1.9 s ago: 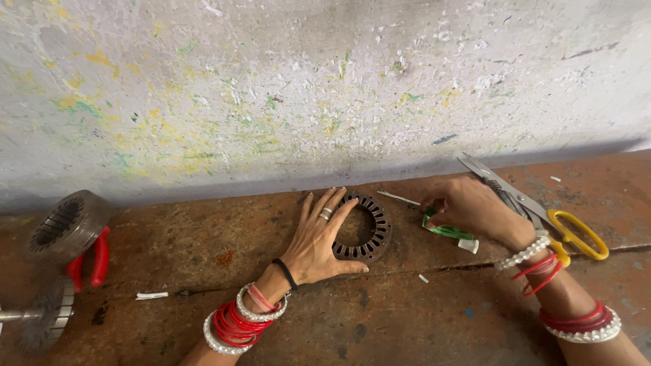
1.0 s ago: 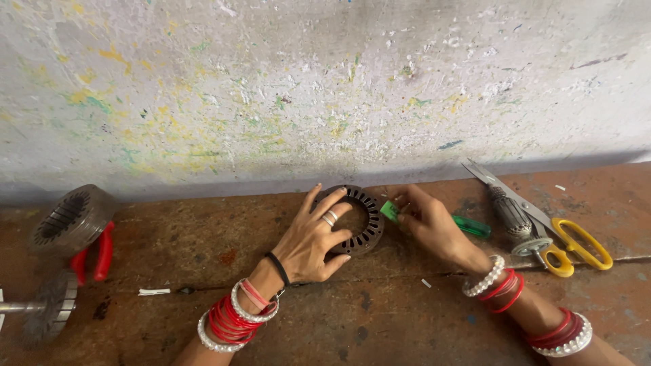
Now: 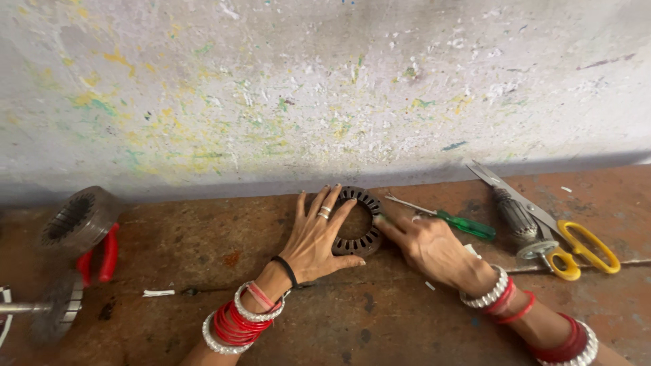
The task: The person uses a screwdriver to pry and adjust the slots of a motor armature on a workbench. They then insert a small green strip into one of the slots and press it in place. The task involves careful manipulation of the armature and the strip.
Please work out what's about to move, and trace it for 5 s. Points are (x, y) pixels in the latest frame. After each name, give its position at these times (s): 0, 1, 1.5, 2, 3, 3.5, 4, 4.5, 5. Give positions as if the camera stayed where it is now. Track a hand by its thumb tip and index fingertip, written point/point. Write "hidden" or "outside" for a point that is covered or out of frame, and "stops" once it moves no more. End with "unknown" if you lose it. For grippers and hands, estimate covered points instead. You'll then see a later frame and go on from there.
small green strip: (377, 219) (379, 223) (374, 228) (367, 240) (376, 223) (378, 223) (378, 222) (380, 220) (382, 218)
left hand: (365, 265)/(351, 201) (366, 263)/(352, 200) (364, 264)/(351, 201) (363, 264)/(350, 201) (398, 219)/(373, 208) (420, 223)/(399, 219) (417, 222)/(397, 222) (406, 223)/(387, 219) (399, 196)/(380, 181)
right hand: (409, 241)/(380, 215) (468, 264)/(406, 260) (469, 275)/(399, 233) (391, 271)/(377, 228) (402, 242)/(378, 222) (402, 242)/(379, 221) (402, 242)/(380, 221) (403, 241)/(381, 218) (413, 233)/(390, 227)

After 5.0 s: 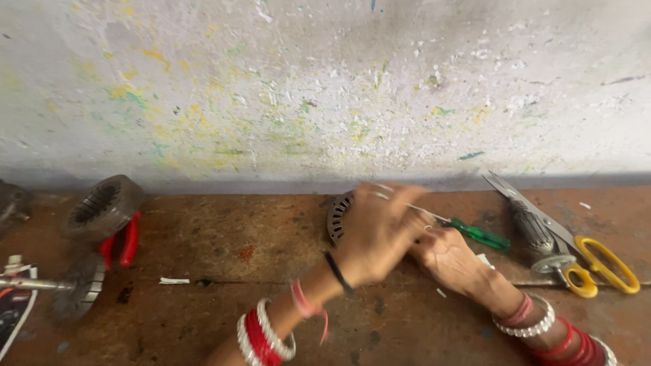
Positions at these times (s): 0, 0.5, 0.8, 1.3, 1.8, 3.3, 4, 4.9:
slotted metal stator ring: (351, 224) (369, 222) (367, 220) (369, 219) (368, 219) (369, 227) stops
small green strip: (396, 223) (398, 220) (386, 231) (400, 216) (394, 228) (399, 223) (385, 248) (387, 246)
left hand: (414, 202)/(396, 186) (374, 212)/(357, 189) (374, 215)/(356, 189) (375, 218)/(357, 189) (392, 242)/(365, 192) (383, 271)/(378, 198) (382, 271)/(378, 202) (382, 271)/(376, 204)
right hand: (426, 240)/(403, 233) (426, 245)/(391, 225) (414, 248)/(387, 228) (406, 240)/(398, 221) (404, 241)/(396, 213) (404, 241)/(394, 232) stops

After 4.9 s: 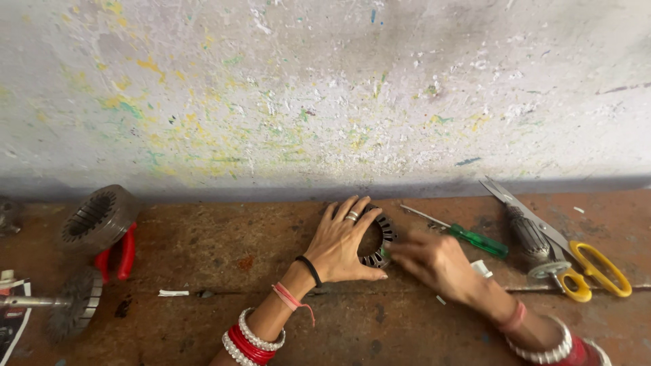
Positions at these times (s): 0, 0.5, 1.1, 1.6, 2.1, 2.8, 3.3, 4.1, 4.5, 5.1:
small green strip: (384, 252) (387, 229) (385, 231) (379, 255) (384, 234) (380, 251) (382, 234) (385, 244) (382, 244) (392, 240)

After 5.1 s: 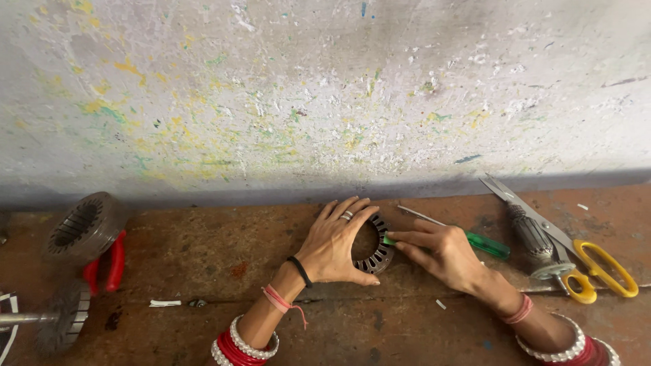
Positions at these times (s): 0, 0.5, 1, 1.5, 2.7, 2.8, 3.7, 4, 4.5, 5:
small green strip: (389, 240) (381, 252) (381, 239) (384, 236) (383, 237) (383, 244) (383, 245) (383, 245) (377, 245) (371, 261)
right hand: (406, 247)/(397, 233) (397, 252)/(386, 238) (394, 250)/(385, 238) (395, 251)/(386, 241) (396, 253)/(387, 240) (394, 252)/(386, 241) (395, 251)/(385, 241) (394, 253)/(385, 243) (393, 259)/(383, 246) (389, 258)/(380, 245)

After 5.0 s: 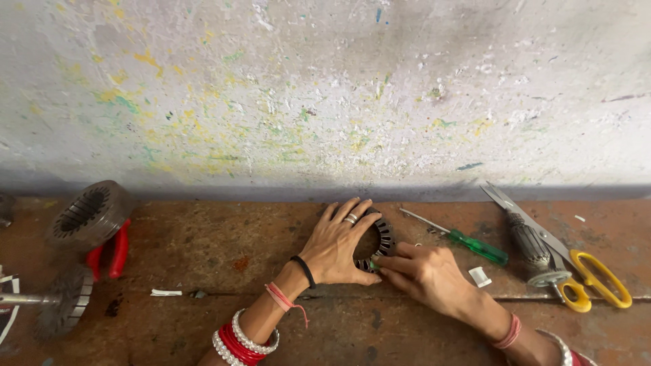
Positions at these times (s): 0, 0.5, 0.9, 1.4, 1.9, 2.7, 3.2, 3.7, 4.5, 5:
small green strip: (373, 263) (377, 246) (374, 247) (382, 251) (376, 249) (384, 255) (376, 251) (382, 252) (392, 235) (395, 240)
right hand: (391, 260)/(383, 247) (395, 259)/(387, 244) (390, 258)/(381, 241) (393, 258)/(385, 243) (393, 262)/(383, 245) (395, 262)/(385, 245) (393, 259)/(381, 242) (399, 263)/(386, 245) (403, 242)/(392, 226) (399, 251)/(392, 225)

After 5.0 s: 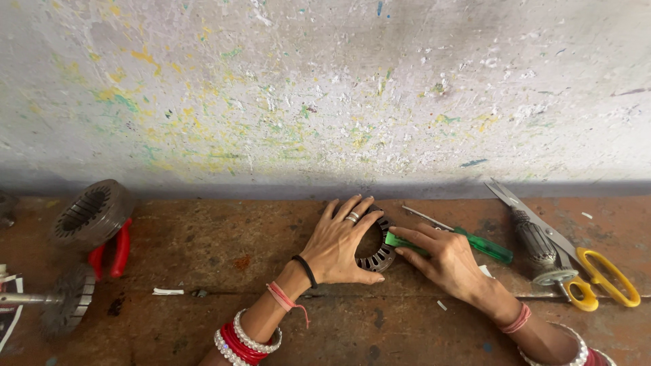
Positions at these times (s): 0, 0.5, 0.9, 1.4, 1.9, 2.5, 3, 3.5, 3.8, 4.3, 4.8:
small green strip: (398, 241) (403, 234) (401, 232) (412, 243) (408, 243) (396, 243) (394, 239) (392, 238) (388, 237) (385, 248) (391, 237)
left hand: (378, 281)/(377, 212) (389, 279)/(378, 216) (387, 277)/(368, 252) (388, 278)/(373, 257) (375, 276)/(370, 246) (386, 274)/(365, 200) (387, 276)/(365, 201) (387, 271)/(364, 199) stops
right hand: (401, 253)/(394, 226) (408, 244)/(403, 220) (411, 242)/(406, 224) (414, 238)/(410, 218) (409, 244)/(409, 224) (414, 244)/(405, 235) (401, 255)/(395, 234) (404, 255)/(395, 238) (406, 257)/(393, 233) (400, 257)/(390, 237) (398, 250)/(391, 236)

